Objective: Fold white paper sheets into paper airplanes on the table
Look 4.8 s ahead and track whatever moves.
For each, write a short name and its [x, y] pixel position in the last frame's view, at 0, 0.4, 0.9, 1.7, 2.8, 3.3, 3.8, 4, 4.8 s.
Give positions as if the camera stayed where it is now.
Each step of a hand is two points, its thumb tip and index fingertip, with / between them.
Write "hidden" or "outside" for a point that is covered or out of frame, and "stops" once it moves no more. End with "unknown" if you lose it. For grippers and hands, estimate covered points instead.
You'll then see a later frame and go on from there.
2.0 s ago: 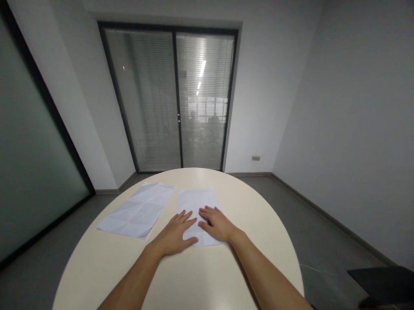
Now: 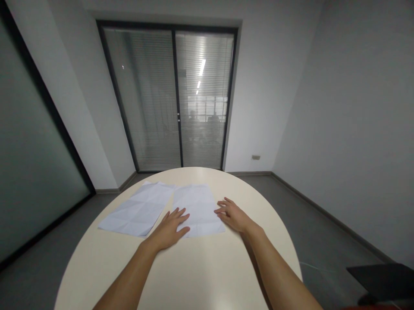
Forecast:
white paper sheet: [196, 209] [196, 208] [196, 204] [198, 208] [198, 210] [198, 217] [198, 221] stops
left hand: [189, 228]/[189, 215] [189, 224]/[190, 216] [186, 217]/[187, 216] [181, 211]/[180, 208] [177, 212]/[175, 200] [179, 217]/[179, 204] [179, 213]/[181, 213] [179, 213]/[181, 213] [184, 218]/[191, 207]
right hand: [217, 214]/[214, 213] [210, 225]/[208, 214] [217, 210]/[215, 214] [221, 204]/[219, 204] [221, 208]/[221, 196] [221, 213]/[217, 204] [221, 215]/[219, 207] [219, 212]/[217, 206] [202, 235]/[199, 215]

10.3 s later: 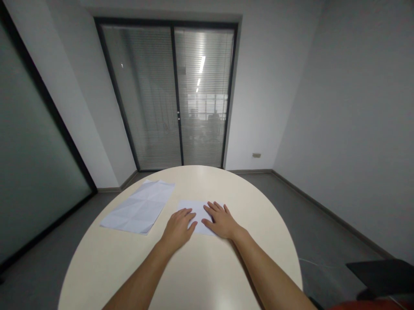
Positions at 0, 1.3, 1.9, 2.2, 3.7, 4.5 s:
white paper sheet: [199, 217] [196, 208] [196, 209] [196, 208] [193, 206] [194, 206]
right hand: [203, 220]/[204, 206] [202, 229]/[200, 212] [202, 228]/[202, 221] [203, 223]/[203, 224] [212, 209]/[208, 204] [211, 212]/[205, 209]

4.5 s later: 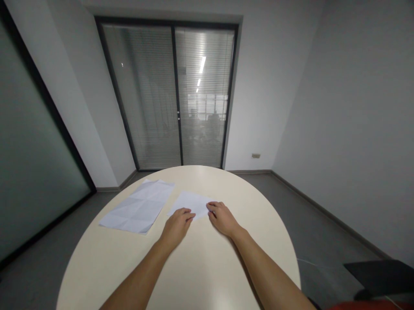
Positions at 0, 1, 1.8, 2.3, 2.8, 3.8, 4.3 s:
left hand: [191, 219]/[196, 216] [197, 222]/[202, 220] [197, 227]/[202, 221] [198, 227]/[202, 220] [198, 232]/[202, 218] [198, 231]/[202, 218] [199, 230]/[204, 221]
right hand: [210, 212]/[205, 209] [205, 216]/[202, 211] [208, 214]/[207, 206] [202, 225]/[206, 206] [202, 226]/[204, 207] [208, 216]/[207, 206] [207, 217]/[200, 213]

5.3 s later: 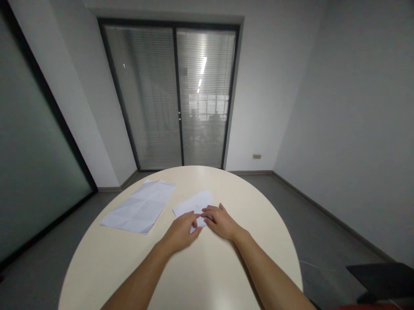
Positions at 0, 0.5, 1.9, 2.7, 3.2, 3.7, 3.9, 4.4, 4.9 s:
left hand: [200, 228]/[201, 223] [199, 229]/[199, 227] [194, 216]/[193, 213] [189, 215]/[188, 202] [188, 218]/[189, 203] [187, 218]/[193, 215] [189, 219]/[193, 215] [196, 222]/[194, 214] [192, 222]/[194, 214]
right hand: [206, 220]/[199, 216] [207, 219]/[200, 216] [204, 223]/[205, 224] [205, 221]/[203, 216] [206, 222]/[201, 211] [206, 222]/[201, 214] [205, 223]/[201, 216] [204, 224]/[200, 216] [204, 222]/[198, 220]

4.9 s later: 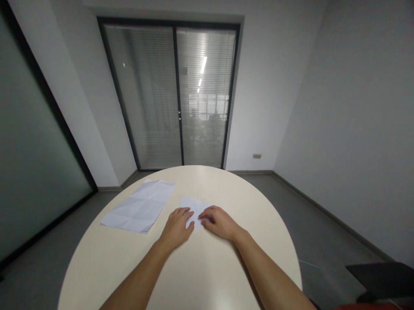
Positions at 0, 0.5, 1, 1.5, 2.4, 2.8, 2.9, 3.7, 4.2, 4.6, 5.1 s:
white paper sheet: [197, 213] [202, 224] [203, 231] [199, 225] [199, 225] [200, 226] [200, 226] [199, 220] [200, 219] [199, 217] [197, 216]
left hand: [192, 222]/[195, 213] [189, 227]/[199, 221] [190, 225]/[201, 226] [197, 222]/[198, 221] [193, 221]/[199, 219] [192, 224]/[198, 218] [192, 223]/[199, 218] [198, 229]/[200, 217] [200, 230]/[199, 216] [199, 226]/[198, 214] [197, 220]/[195, 220]

